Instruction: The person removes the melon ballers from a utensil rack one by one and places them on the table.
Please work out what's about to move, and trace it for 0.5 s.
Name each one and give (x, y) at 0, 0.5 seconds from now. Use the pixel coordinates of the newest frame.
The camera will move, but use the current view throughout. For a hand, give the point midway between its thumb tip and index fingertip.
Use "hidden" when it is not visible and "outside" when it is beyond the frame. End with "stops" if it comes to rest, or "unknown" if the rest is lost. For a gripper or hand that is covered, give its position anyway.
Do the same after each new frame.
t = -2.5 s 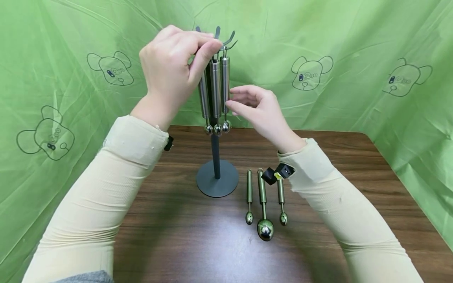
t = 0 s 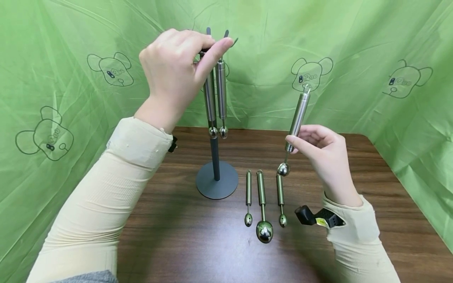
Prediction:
round steel melon baller: (296, 128) (302, 146)
right hand: (291, 135) (298, 151)

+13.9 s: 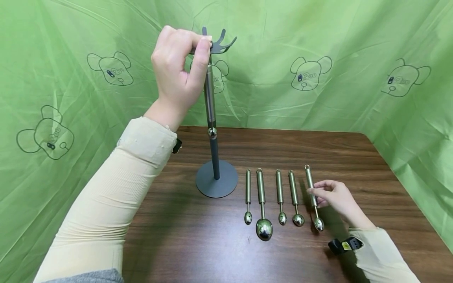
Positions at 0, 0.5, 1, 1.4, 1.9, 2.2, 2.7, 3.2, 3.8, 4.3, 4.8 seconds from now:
right hand: (312, 190) (309, 194) (306, 195) (306, 194) (309, 189) (306, 180) (297, 164) (284, 149) (269, 137) (254, 125) (233, 112)

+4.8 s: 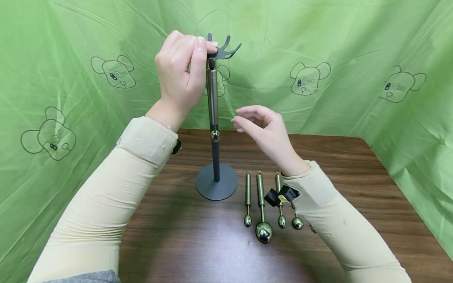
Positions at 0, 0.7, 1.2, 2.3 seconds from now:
small steel melon baller: (214, 100) (214, 99) (215, 102) (239, 108)
right hand: (235, 115) (211, 112) (210, 113) (233, 120)

